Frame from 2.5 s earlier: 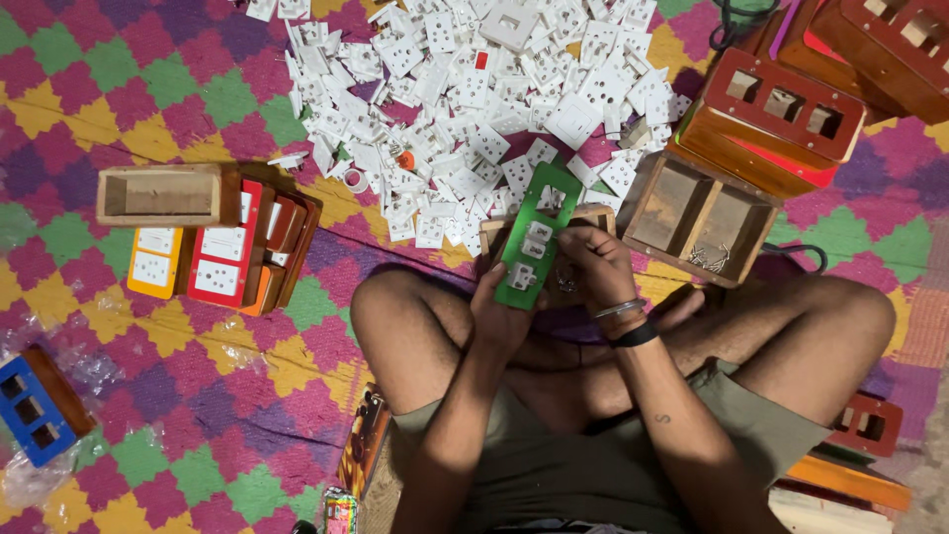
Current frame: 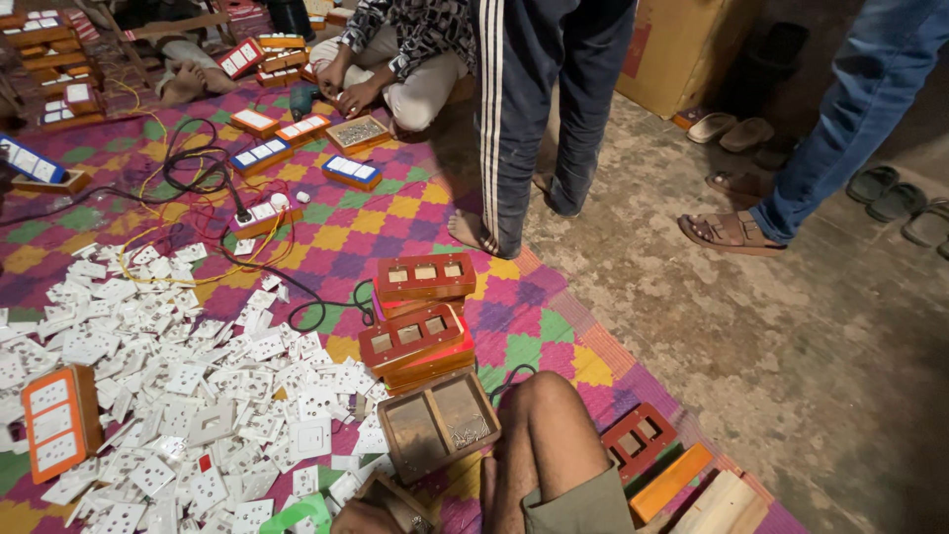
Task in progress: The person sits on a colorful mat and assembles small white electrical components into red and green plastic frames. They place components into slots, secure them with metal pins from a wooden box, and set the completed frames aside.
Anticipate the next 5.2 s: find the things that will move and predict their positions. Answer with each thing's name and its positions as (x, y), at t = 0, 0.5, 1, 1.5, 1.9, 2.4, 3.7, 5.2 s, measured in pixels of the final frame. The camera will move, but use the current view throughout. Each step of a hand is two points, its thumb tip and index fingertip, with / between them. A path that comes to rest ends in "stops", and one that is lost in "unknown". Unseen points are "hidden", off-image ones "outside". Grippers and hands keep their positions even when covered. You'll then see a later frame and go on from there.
green plastic switchboard plate: (297, 521) outside outside outside outside outside outside outside
left hand: (347, 513)/(374, 486) outside/(340, 523) outside outside outside outside outside outside

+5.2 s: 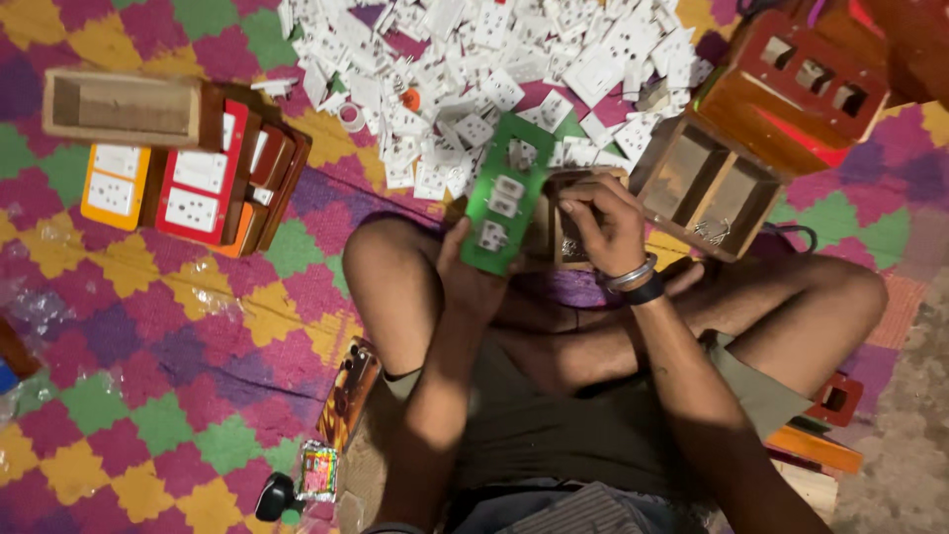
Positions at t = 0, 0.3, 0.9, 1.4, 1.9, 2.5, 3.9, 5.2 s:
green plastic switchboard plate: (507, 194) (481, 185) (490, 182) (517, 189) (537, 197) (531, 193) (535, 195) (575, 159)
left hand: (461, 221)/(493, 202) (442, 212)/(471, 197) (452, 203)/(479, 188) (482, 215)/(498, 178) (506, 226)/(526, 180) (508, 221)/(524, 180) (508, 218)/(524, 182) (537, 172)/(556, 174)
right hand: (569, 203)/(569, 195) (518, 258)/(518, 247) (506, 259)/(506, 248) (555, 204)/(550, 199) (547, 185)/(546, 184) (540, 194)/(544, 183) (541, 192)/(540, 190) (564, 179)/(580, 179)

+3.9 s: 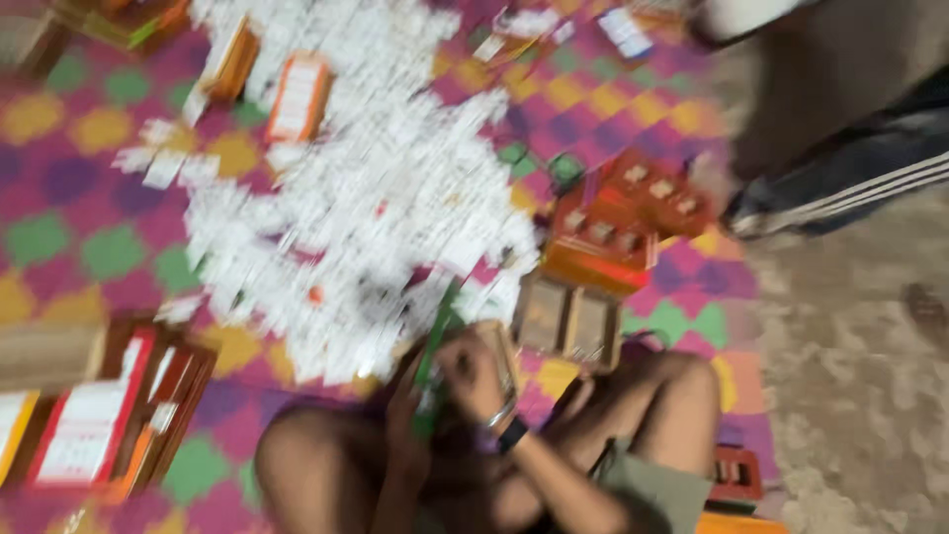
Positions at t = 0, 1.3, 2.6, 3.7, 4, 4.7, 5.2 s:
green plastic switchboard plate: (434, 360) (461, 324) (447, 368) (399, 349) (402, 353) (417, 352) (415, 352)
left hand: (414, 386)/(423, 351) (433, 340)/(449, 339) (434, 399)/(439, 358) (374, 377)/(380, 357) (375, 379)/(384, 360) (384, 381)/(395, 362) (384, 382)/(393, 361)
right hand: (439, 357)/(438, 356) (455, 343)/(468, 340) (454, 345)/(469, 347) (435, 423)/(421, 414) (440, 421)/(423, 415) (439, 365)/(432, 364) (433, 368)/(428, 369)

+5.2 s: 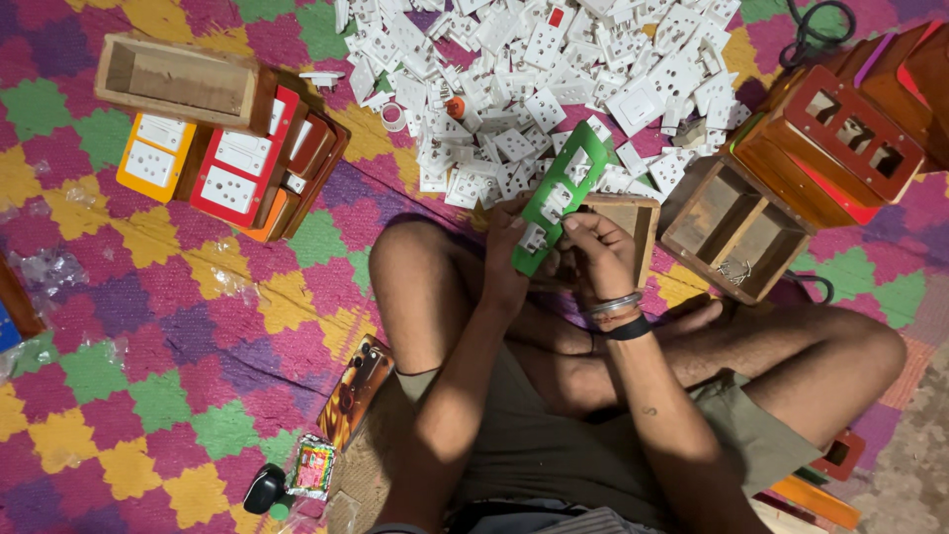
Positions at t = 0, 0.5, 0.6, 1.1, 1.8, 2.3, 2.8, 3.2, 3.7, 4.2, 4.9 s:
green plastic switchboard plate: (559, 199) (547, 199) (548, 198) (536, 196) (542, 200) (519, 193) (533, 194) (570, 211) (578, 215) (573, 215) (585, 219)
left hand: (518, 219)/(531, 201) (498, 216)/(529, 205) (499, 217)/(527, 207) (490, 216)/(516, 201) (495, 216)/(526, 205) (475, 211)/(510, 192) (491, 212)/(503, 195) (544, 232)/(550, 209) (555, 233)/(558, 213) (553, 234)/(557, 215) (560, 241)/(563, 219)
right hand: (572, 222)/(566, 222) (561, 227)/(561, 213) (560, 229)/(563, 214) (563, 253)/(556, 243) (575, 245)/(562, 229) (532, 273)/(532, 269) (544, 279)/(535, 275) (589, 226)/(587, 218) (581, 226)/(582, 218) (574, 227)/(579, 216) (588, 219)/(608, 209)

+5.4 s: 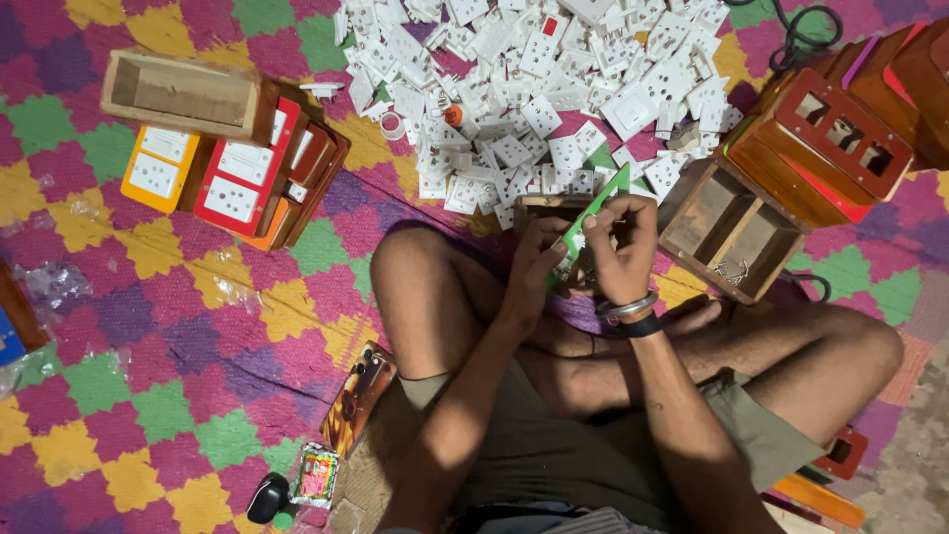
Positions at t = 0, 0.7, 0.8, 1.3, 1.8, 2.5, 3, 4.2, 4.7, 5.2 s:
green plastic switchboard plate: (584, 225) (568, 216) (557, 206) (541, 198) (538, 197) (561, 207) (554, 205) (545, 204) (555, 207) (613, 249)
left hand: (562, 245)/(567, 227) (531, 231)/(544, 212) (514, 225)/(530, 202) (499, 221)/(529, 210) (497, 222)/(528, 211) (521, 229)/(552, 209) (510, 225)/(539, 208) (496, 221)/(535, 204) (516, 225)/(545, 210) (623, 290)/(593, 213)
right hand: (586, 223)/(609, 210) (613, 210)/(618, 208) (596, 228)/(596, 222) (545, 266)/(545, 261) (551, 262)/(552, 255) (589, 214)/(583, 214) (577, 206)/(579, 206) (606, 223)/(590, 192) (614, 219)/(587, 220) (656, 228)/(640, 246)

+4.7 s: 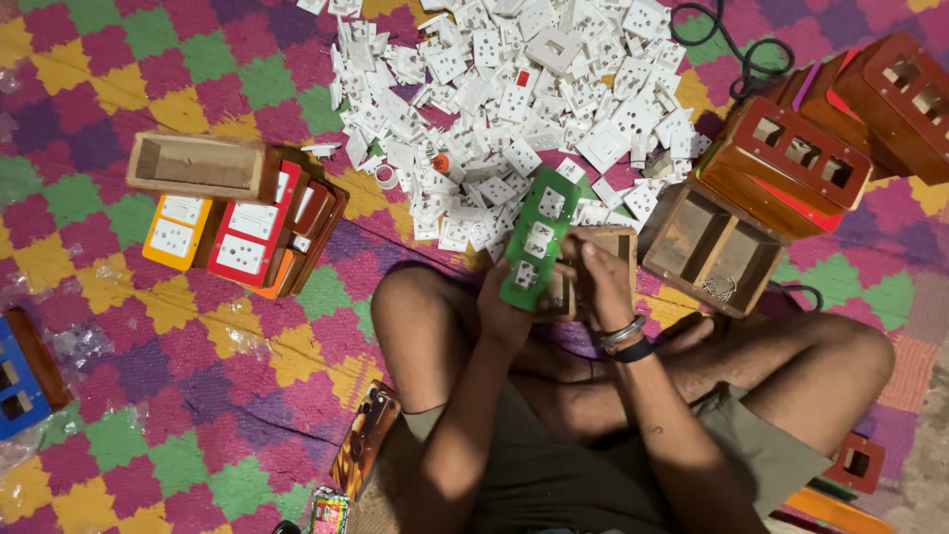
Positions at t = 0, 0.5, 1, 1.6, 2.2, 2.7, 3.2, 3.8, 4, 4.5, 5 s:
green plastic switchboard plate: (538, 237) (595, 272) (483, 219) (551, 250) (547, 283) (543, 280) stops
white socket module: hidden hidden hidden (578, 230) (574, 265) (568, 263) stops
left hand: (503, 256)/(530, 241) (608, 310)/(571, 240) (517, 233)/(468, 199) (557, 277)/(536, 213) (580, 297)/(544, 238) (569, 292)/(538, 239) stops
right hand: (593, 244)/(570, 247) (635, 250)/(622, 267) (540, 124)/(537, 109) (591, 233)/(592, 231) (611, 269)/(607, 265) (598, 299)/(603, 291) (606, 296)/(607, 287) (622, 331)/(613, 324) (626, 331)/(618, 324) (598, 309)/(610, 303) (608, 301)/(602, 292)

